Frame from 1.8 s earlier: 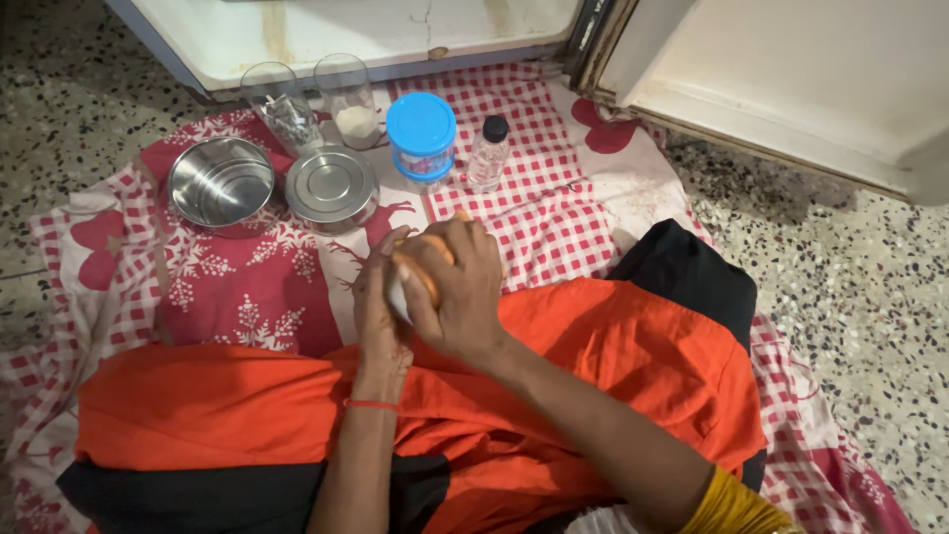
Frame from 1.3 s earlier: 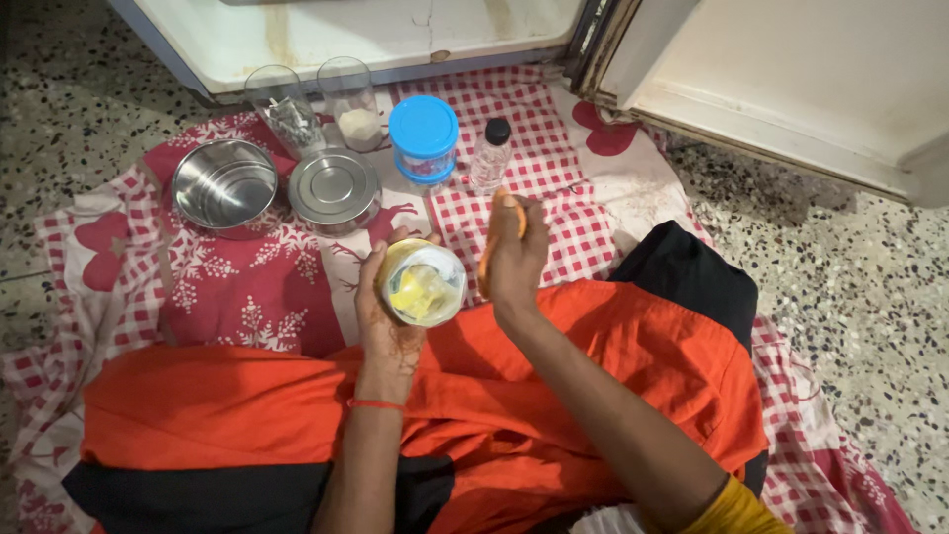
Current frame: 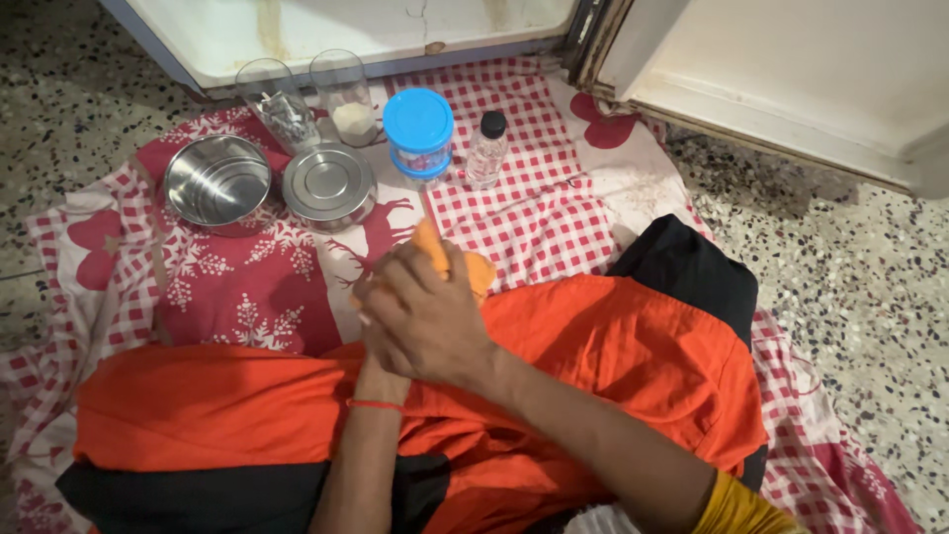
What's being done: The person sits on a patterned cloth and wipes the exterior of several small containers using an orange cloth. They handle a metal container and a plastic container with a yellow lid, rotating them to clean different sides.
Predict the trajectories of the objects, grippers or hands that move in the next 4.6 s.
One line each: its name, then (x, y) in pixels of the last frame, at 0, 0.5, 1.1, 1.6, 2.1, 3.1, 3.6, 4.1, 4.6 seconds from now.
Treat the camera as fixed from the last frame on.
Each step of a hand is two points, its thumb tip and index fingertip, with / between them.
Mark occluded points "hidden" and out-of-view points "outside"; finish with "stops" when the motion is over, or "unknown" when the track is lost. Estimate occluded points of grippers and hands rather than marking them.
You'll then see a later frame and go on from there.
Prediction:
small glass jar with yellow contents: hidden (426, 299) (407, 294) (417, 301) hidden hidden (408, 305) (406, 297) (404, 289)
orange cloth: (449, 260) (423, 240) (417, 252) (412, 233) (444, 259) (445, 246) (406, 236) (440, 258) (432, 230)
left hand: (396, 270)/(415, 253) (387, 260)/(413, 244) (375, 253)/(407, 242) (379, 259)/(402, 248) (376, 269)/(404, 244) (387, 265)/(407, 251) (375, 258)/(400, 248) (387, 286)/(409, 261) (367, 258)/(395, 251)
right hand: (370, 320)/(361, 285) (426, 197)/(420, 194) (412, 266)/(402, 245) (384, 211)/(395, 202) (347, 317)/(353, 288) (364, 294)/(363, 263) (387, 237)/(390, 222) (356, 335)/(347, 298) (410, 217)/(419, 213)

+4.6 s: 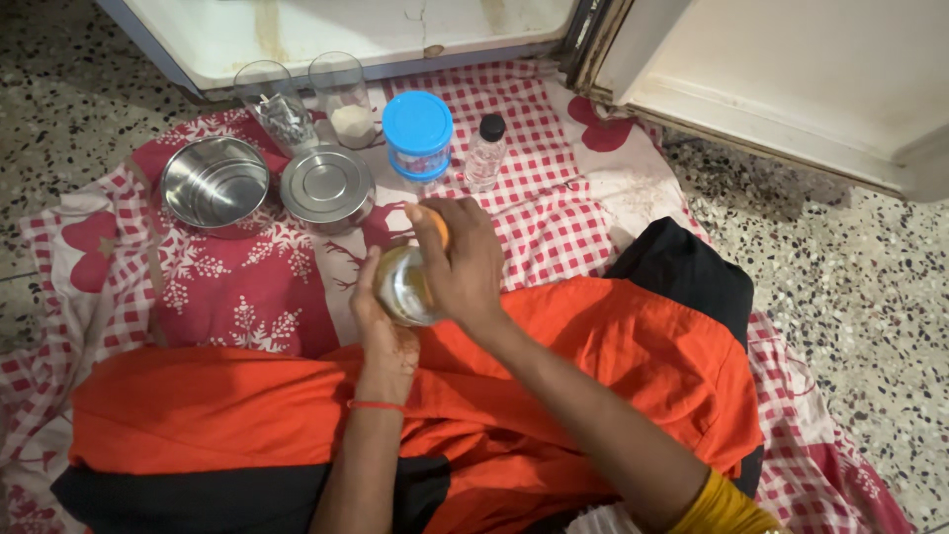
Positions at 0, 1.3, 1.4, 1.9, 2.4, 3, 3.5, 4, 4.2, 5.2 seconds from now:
small glass jar with yellow contents: (406, 286) hidden hidden (432, 293) (401, 262) (404, 277) (405, 281) (400, 281) (400, 280) (413, 286)
orange cloth: (436, 227) (448, 250) (452, 246) (460, 222) (449, 261) (458, 271) (443, 247) (440, 243) (440, 265) (465, 250)
left hand: (369, 255)/(397, 248) (394, 275)/(417, 250) (418, 280)/(420, 243) (395, 252)/(414, 242) (380, 246)/(413, 247) (368, 250)/(394, 241) (363, 252)/(388, 242) (364, 253)/(389, 242) (352, 254)/(380, 239) (366, 254)/(402, 239)
right hand: (414, 214)/(423, 210) (361, 325)/(353, 288) (363, 311)/(356, 275) (463, 185)/(452, 193) (394, 310)/(399, 284) (412, 317)/(417, 298) (432, 269)/(442, 251) (423, 268)/(433, 247) (427, 285)/(438, 270) (459, 250)/(464, 228)

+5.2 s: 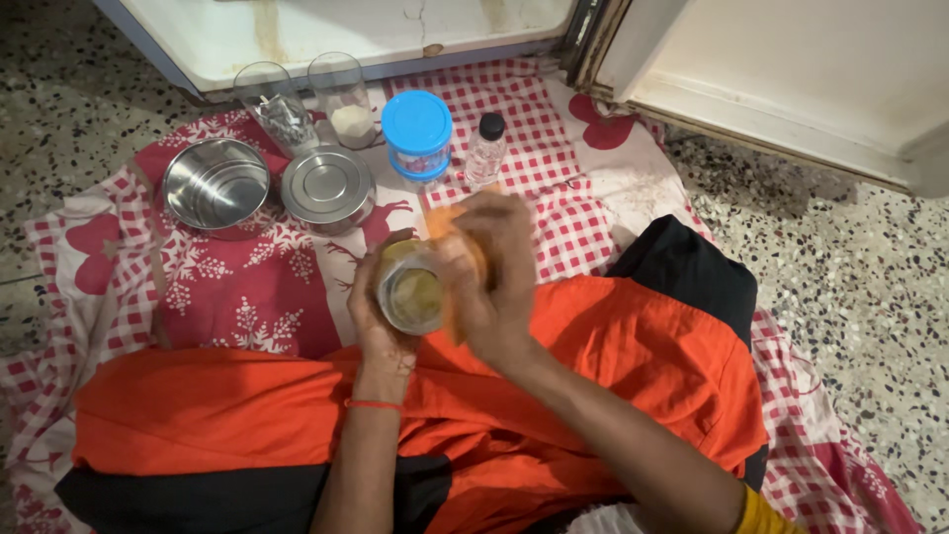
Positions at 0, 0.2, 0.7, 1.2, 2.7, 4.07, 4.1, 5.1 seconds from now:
small glass jar with yellow contents: (412, 288) (410, 288) (406, 288) hidden (384, 285) hidden hidden (402, 301)
orange cloth: (460, 252) (422, 258) (414, 239) (435, 244) (410, 256) (392, 252) (391, 243) (417, 236)
left hand: (365, 257)/(400, 241) (410, 278)/(420, 250) (373, 256)/(399, 250) (399, 259)/(408, 261) (353, 260)/(384, 248) (374, 260)/(390, 245) (370, 259)/(388, 244) (374, 261)/(395, 249)
right hand: (454, 252)/(460, 230) (350, 334)/(357, 309) (416, 208)/(424, 206) (377, 303)/(368, 272) (403, 275)/(412, 239) (370, 260)/(373, 234) (373, 251)/(377, 227) (398, 232)/(405, 224)

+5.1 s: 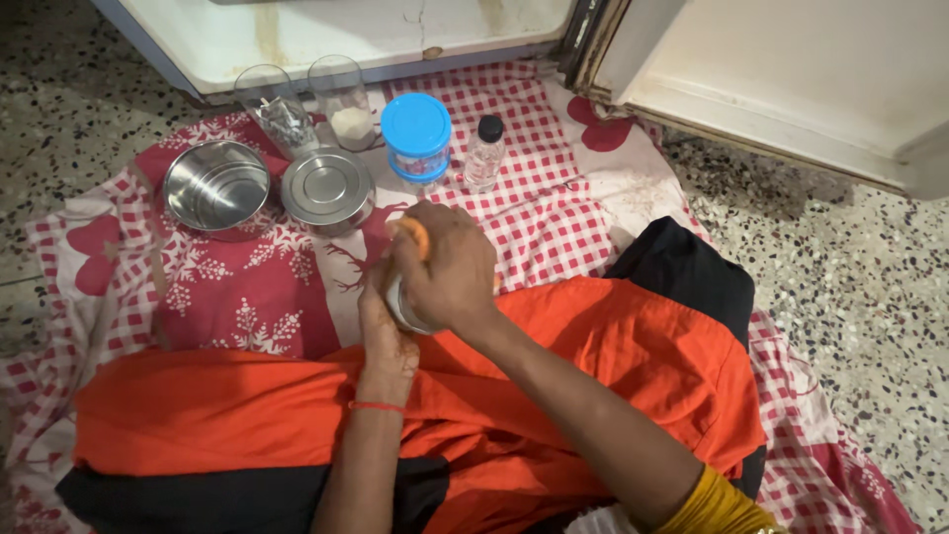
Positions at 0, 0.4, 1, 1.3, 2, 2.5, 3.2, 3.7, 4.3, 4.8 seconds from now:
orange cloth: (417, 236) (447, 253) (422, 239) (451, 256) (434, 257) (425, 256) (407, 261) (413, 265) (425, 222) (438, 242)
left hand: (374, 262)/(395, 250) (370, 263)/(400, 253) (374, 265)/(403, 253) (387, 267)/(415, 255) (377, 265)/(396, 262) (384, 267)/(404, 254) (383, 265)/(401, 260) (364, 263)/(389, 256) (370, 269)/(391, 249) (364, 272)/(395, 249)
right hand: (398, 232)/(405, 224) (384, 305)/(383, 264) (399, 242)/(402, 231) (379, 313)/(370, 277) (415, 255)/(423, 238) (372, 252)/(372, 235) (383, 253)/(388, 243) (400, 277)/(399, 248) (404, 212)/(410, 214) (357, 294)/(351, 271)

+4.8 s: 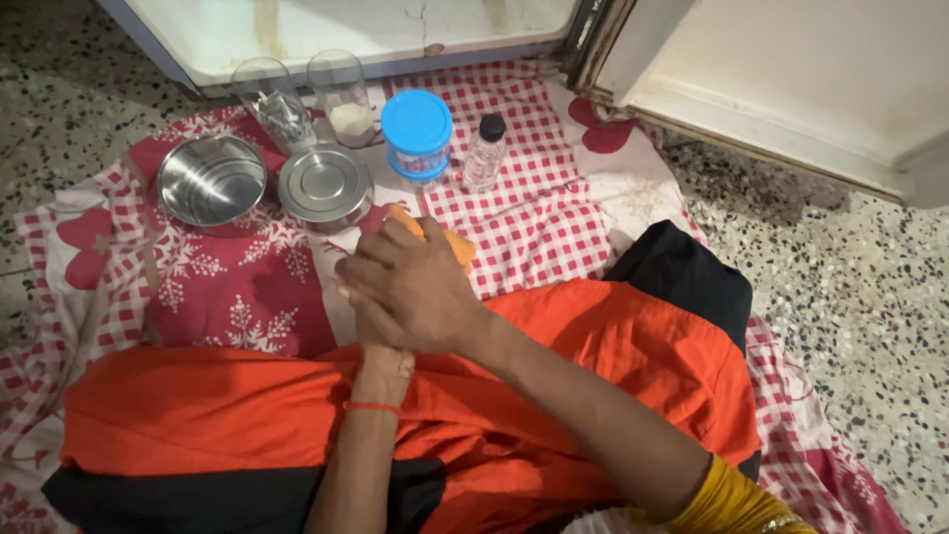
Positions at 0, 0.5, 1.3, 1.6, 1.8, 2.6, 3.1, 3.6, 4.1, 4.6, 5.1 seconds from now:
orange cloth: (439, 242) (421, 247) (425, 247) (440, 250) (416, 264) (440, 242) (435, 245) (425, 253) (440, 257) (418, 241) (438, 246)
left hand: (362, 271)/(394, 248) (366, 264)/(387, 256) (363, 262)/(385, 254) (386, 263)/(408, 252) (376, 257)/(397, 248) (392, 268)/(413, 262) (372, 261)/(394, 253) (385, 264)/(400, 245) (366, 254)/(396, 254) (368, 262)/(394, 247) (405, 261)/(426, 263)
right hand: (356, 294)/(350, 270) (410, 253)/(412, 232) (411, 244)/(415, 232) (363, 317)/(358, 289) (372, 283)/(367, 262) (378, 306)/(369, 282) (422, 243)/(423, 225) (371, 285)/(361, 254) (382, 300)/(385, 260) (396, 232)/(401, 227) (363, 300)/(363, 279)

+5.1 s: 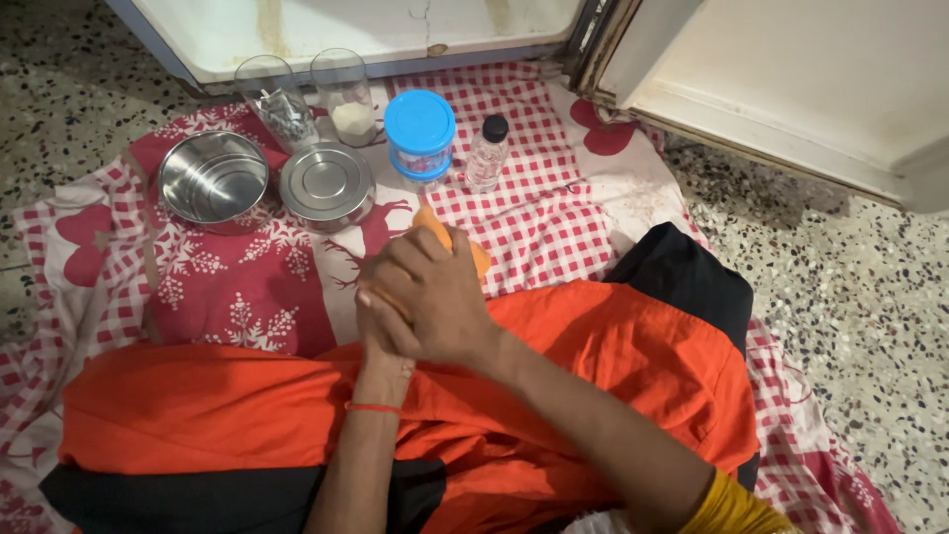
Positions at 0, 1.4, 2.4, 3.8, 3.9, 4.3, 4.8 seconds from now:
orange cloth: (443, 245) (421, 262) (450, 247) (449, 232) (429, 252) (437, 253) (421, 263)
left hand: (409, 259)/(429, 261) (369, 262)/(392, 260) (374, 261)/(392, 251) (374, 260)/(389, 251) (368, 270)/(387, 259) (378, 261)/(402, 253) (364, 260)/(392, 252)
right hand: (368, 297)/(368, 276) (408, 270)/(414, 242) (381, 290)/(377, 256) (428, 219)/(424, 219) (415, 254)/(424, 236) (375, 269)/(378, 248) (406, 273)/(412, 242)

